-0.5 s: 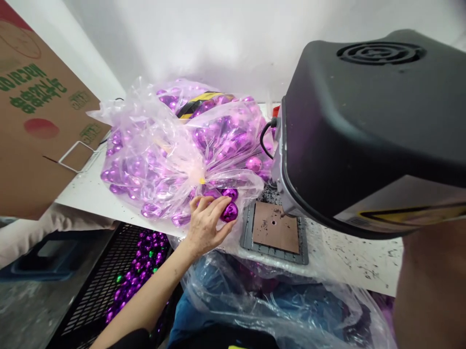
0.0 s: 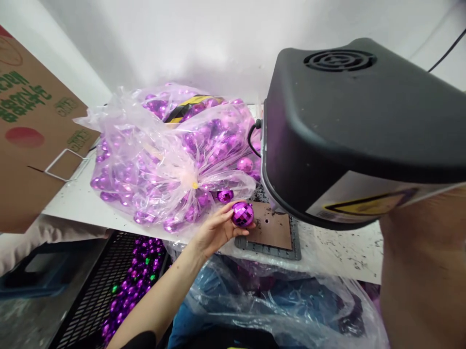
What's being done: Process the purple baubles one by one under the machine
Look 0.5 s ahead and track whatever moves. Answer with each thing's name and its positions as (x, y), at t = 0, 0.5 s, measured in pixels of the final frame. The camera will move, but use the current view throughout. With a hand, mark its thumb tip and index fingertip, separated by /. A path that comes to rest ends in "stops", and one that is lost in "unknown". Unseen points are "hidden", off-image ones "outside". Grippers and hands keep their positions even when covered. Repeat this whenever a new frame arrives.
purple bauble: (242, 214) (259, 221)
left hand: (235, 211)/(245, 203) (266, 227)/(261, 212)

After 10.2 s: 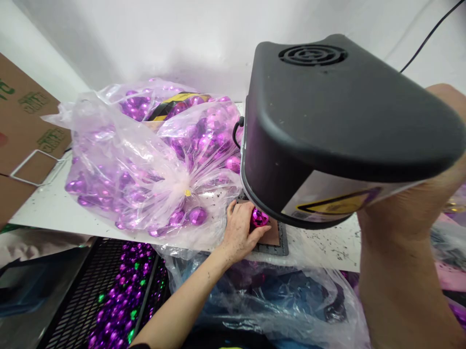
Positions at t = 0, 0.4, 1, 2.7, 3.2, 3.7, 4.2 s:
purple bauble: (260, 217) (260, 218) (259, 218) (234, 293) hidden hidden hidden
purple bauble: (197, 216) (197, 216) (197, 216) (197, 216) (206, 213) (217, 210) (245, 211)
left hand: (267, 225)/(264, 212) (267, 226)/(264, 212) (269, 228)/(265, 211) (231, 240)/(233, 221) (200, 224)/(202, 214) (226, 217)/(222, 197) (247, 214)/(246, 200)
right hand: (425, 116)/(365, 134) (445, 172)/(381, 166) (333, 245)/(338, 238) unknown

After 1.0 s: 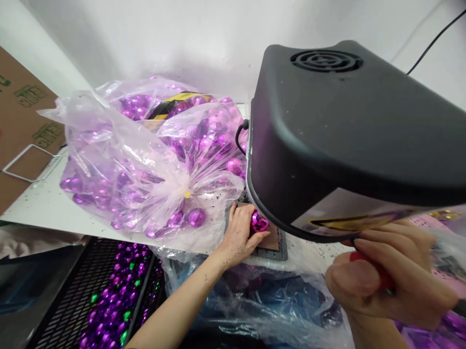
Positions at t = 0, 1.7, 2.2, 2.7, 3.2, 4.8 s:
purple bauble: (259, 222) (232, 299) hidden hidden hidden hidden
purple bauble: (196, 217) (196, 217) (205, 215) (217, 213) (245, 215) (259, 221)
left hand: (268, 232)/(265, 214) (230, 244)/(233, 224) (198, 226)/(201, 216) (226, 220)/(222, 200) (247, 218)/(245, 203) (266, 231)/(262, 210)

